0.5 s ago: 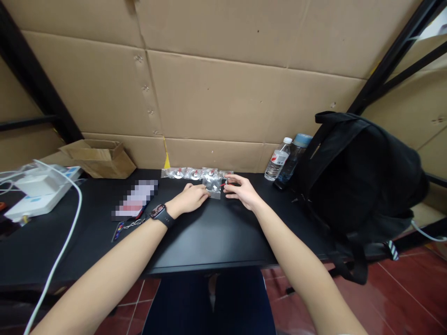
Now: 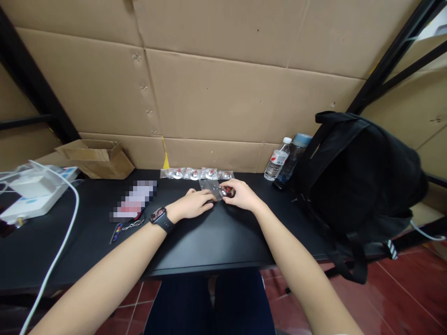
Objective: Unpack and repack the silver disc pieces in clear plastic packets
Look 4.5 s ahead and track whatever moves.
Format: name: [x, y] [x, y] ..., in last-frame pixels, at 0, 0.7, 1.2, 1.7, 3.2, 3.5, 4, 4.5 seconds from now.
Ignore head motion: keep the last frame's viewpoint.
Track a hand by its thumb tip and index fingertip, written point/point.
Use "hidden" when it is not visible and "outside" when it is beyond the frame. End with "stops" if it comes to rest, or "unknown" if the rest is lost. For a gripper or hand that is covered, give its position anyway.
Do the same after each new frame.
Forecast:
clear plastic packet: [211, 190] [218, 194] [218, 194] [217, 194] [219, 197] [219, 195] [220, 189] [218, 188]
left hand: [213, 204]/[218, 202] [218, 215]/[227, 206] [218, 217]/[227, 209] [217, 218]/[226, 210] [211, 199]/[217, 193] [213, 196]/[213, 194] [212, 193]/[211, 192] [214, 194]/[212, 190]
right hand: [226, 199]/[220, 188] [231, 206]/[225, 191] [230, 208]/[225, 196] [228, 208]/[225, 196] [230, 204]/[227, 194] [226, 198]/[226, 198] [227, 194]/[229, 194] [224, 198]/[225, 192]

